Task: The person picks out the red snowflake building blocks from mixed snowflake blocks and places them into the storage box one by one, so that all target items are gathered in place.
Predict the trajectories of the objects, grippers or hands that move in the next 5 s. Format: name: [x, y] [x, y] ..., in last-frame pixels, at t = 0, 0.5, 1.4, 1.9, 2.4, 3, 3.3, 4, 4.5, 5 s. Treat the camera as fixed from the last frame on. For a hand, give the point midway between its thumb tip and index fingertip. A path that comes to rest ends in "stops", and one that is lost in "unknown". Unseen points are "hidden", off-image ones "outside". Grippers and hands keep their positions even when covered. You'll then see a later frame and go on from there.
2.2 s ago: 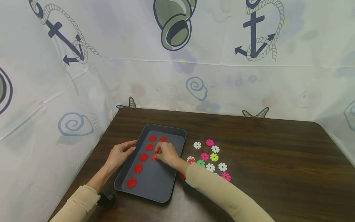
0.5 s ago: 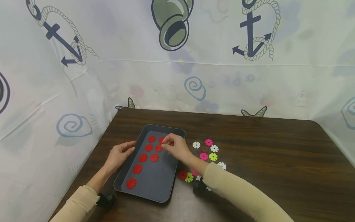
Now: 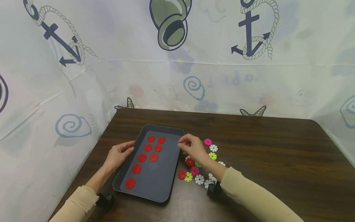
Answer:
red snowflake block: [190, 162] [190, 162] [190, 163] [190, 162] [190, 161] [190, 159] [188, 153] [159, 157] [151, 165] [149, 168]
right hand: [174, 144] [183, 147] [185, 159] [186, 161] [186, 161] [186, 158] [184, 152] [156, 155] [146, 163] [145, 166]

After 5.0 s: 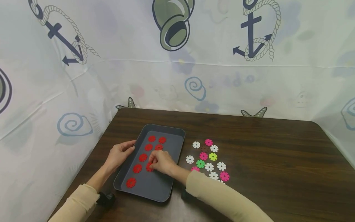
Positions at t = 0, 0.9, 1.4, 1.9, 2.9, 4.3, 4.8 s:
right hand: [146, 165] [147, 163] [149, 157] [165, 151] [178, 165] [178, 175] [180, 174]

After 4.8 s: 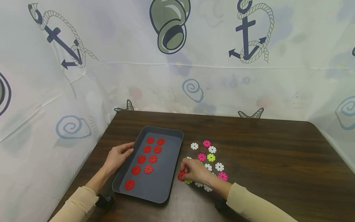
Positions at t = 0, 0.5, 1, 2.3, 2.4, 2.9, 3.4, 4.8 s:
red snowflake block: [181, 176] [185, 172] [184, 163] [151, 173] [150, 174] [145, 179] [144, 181] [144, 183]
right hand: [178, 175] [181, 170] [180, 161] [147, 170] [146, 172] [142, 177] [140, 179] [140, 180]

